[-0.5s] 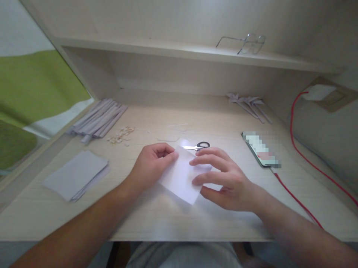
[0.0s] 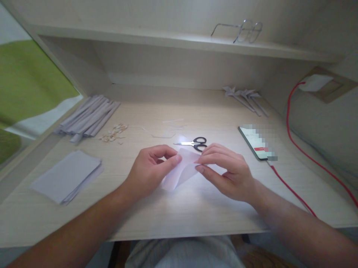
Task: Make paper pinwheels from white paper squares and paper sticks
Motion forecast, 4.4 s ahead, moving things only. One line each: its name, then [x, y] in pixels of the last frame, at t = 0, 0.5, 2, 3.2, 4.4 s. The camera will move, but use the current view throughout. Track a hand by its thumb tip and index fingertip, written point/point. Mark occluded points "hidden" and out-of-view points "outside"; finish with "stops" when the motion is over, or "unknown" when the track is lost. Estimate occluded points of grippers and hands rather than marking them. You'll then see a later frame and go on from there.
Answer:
white paper square: [183, 170] [190, 173] [193, 165] [198, 158] [194, 167]
left hand: [181, 158]/[180, 163] [184, 168]/[189, 171] [183, 163]/[186, 164] [188, 163]/[188, 168] [189, 170]/[184, 180]
right hand: [199, 169]/[196, 169] [201, 166]/[200, 166] [202, 154]/[203, 153] [195, 165]/[189, 167] [198, 162]/[197, 170]

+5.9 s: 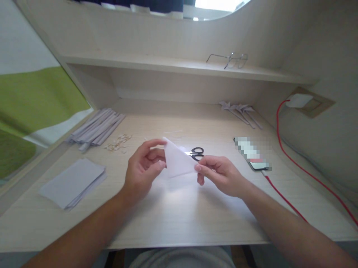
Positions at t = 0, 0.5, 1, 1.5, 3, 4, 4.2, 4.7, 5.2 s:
white paper square: [177, 162] [186, 180] [190, 185] [191, 189] [184, 172] [175, 162] [168, 155] [172, 156] [170, 158]
black-handled scissors: [192, 153] [192, 153] [192, 153] [192, 153] [192, 153] [192, 155] [192, 154] [199, 158] [192, 164]
left hand: [167, 161]/[166, 145] [180, 167]/[180, 165] [183, 171]/[184, 166] [184, 169]/[187, 168] [174, 165]/[174, 166] [179, 170]/[180, 172] [172, 159]/[172, 161] [180, 160]/[178, 160] [176, 160]/[175, 163]
right hand: [197, 167]/[200, 180] [194, 174]/[194, 176] [192, 177]/[192, 179] [190, 176]/[189, 178] [193, 167]/[200, 176] [193, 155]/[192, 154] [199, 155]/[195, 153] [204, 161]/[203, 161] [189, 176]/[196, 175]

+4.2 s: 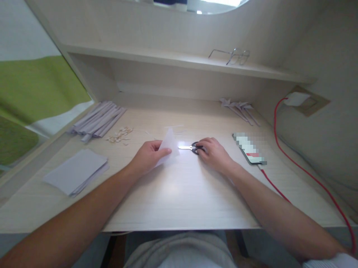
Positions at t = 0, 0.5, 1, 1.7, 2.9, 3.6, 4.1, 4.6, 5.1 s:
white paper square: [169, 147] [174, 148] [172, 149] [173, 155] [174, 161] [174, 163] [175, 166] [177, 171] [177, 172]
black-handled scissors: [192, 148] [198, 152] [193, 155] [191, 160] [191, 162] stops
left hand: [174, 151]/[173, 153] [181, 152]/[179, 153] [178, 151]/[177, 154] [179, 153]/[178, 160] [183, 159]/[180, 166] [179, 151]/[179, 159] [179, 154]/[177, 164] [182, 157]/[179, 168] [183, 159]/[178, 170]
right hand: [199, 149]/[195, 148] [204, 154]/[202, 155] [190, 167]/[196, 167] [188, 174]/[195, 172] [188, 175]/[195, 173] [186, 173]/[197, 173] [187, 178]/[193, 173] stops

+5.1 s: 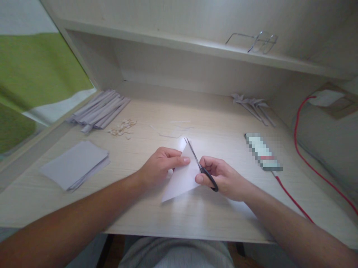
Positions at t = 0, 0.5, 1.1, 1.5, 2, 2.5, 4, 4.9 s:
white paper square: [184, 176] [186, 176] [191, 163] [190, 154] [193, 165] [191, 167] [179, 149] [177, 145]
black-handled scissors: [201, 167] [202, 160] [218, 152] [220, 144] [217, 155] [211, 156] [201, 160] [201, 161]
left hand: [192, 161]/[184, 172] [194, 162]/[185, 173] [195, 160]/[194, 163] [190, 159]/[194, 153] [186, 154]/[190, 144] [195, 161]/[193, 165] [183, 147]/[184, 153] [181, 144]/[179, 152]
right hand: [193, 182]/[203, 177] [194, 173]/[206, 174] [201, 164]/[209, 165] [209, 151]/[209, 161] [203, 168]/[209, 170] [199, 172]/[205, 173] [196, 178]/[198, 178] [197, 179]/[206, 181]

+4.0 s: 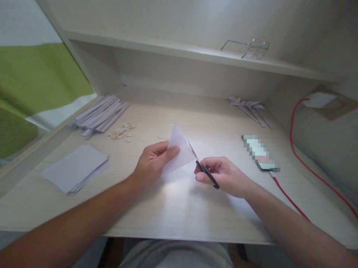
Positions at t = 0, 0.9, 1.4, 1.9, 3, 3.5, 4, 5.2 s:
right hand: [194, 180]/[197, 180] [195, 180]/[204, 182] [193, 183]/[202, 184] stops

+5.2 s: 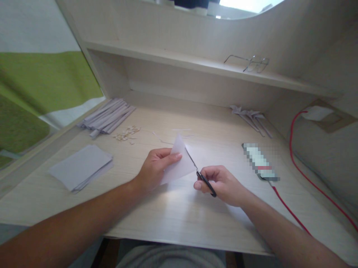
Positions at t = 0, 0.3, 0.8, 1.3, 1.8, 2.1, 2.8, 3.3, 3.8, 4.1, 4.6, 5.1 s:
white paper square: [180, 161] [182, 168] [182, 171] [181, 173] [181, 172] [181, 174] [181, 179] [182, 182] [182, 181] [182, 182] [181, 183] [182, 185]
left hand: [184, 156]/[181, 164] [188, 162]/[186, 170] [186, 156]/[181, 166] [183, 154]/[179, 165] [183, 154]/[177, 166] [182, 153]/[177, 164] [184, 156]/[181, 163] [186, 157]/[183, 165] [187, 157]/[183, 165] [186, 157]/[182, 165] [184, 156]/[182, 163] [186, 159]/[183, 166]

